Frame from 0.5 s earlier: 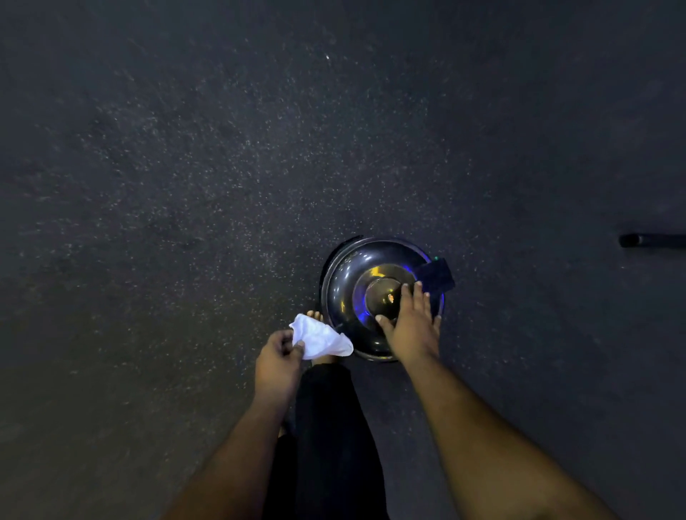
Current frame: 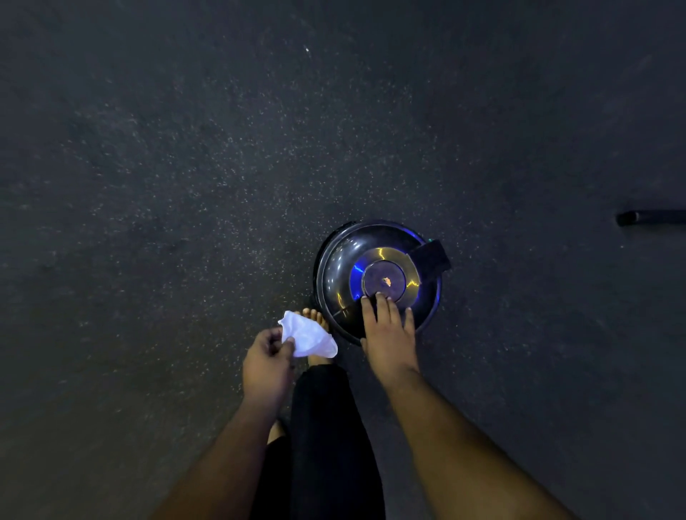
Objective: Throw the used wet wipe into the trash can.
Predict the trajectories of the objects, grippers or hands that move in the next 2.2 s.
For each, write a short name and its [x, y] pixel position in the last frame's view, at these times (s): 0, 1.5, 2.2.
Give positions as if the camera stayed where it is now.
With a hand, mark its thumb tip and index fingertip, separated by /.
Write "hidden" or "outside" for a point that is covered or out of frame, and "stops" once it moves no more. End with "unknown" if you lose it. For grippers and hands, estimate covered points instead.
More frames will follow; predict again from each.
white wet wipe: [308, 336] [369, 320] hidden
black round trash can lid: [379, 282] [418, 261] [413, 276]
left hand: [289, 338]/[288, 333] [358, 345]/[345, 303] [342, 335]/[326, 313]
right hand: [368, 353]/[369, 309] [417, 330]/[438, 289] [427, 356]/[432, 323]

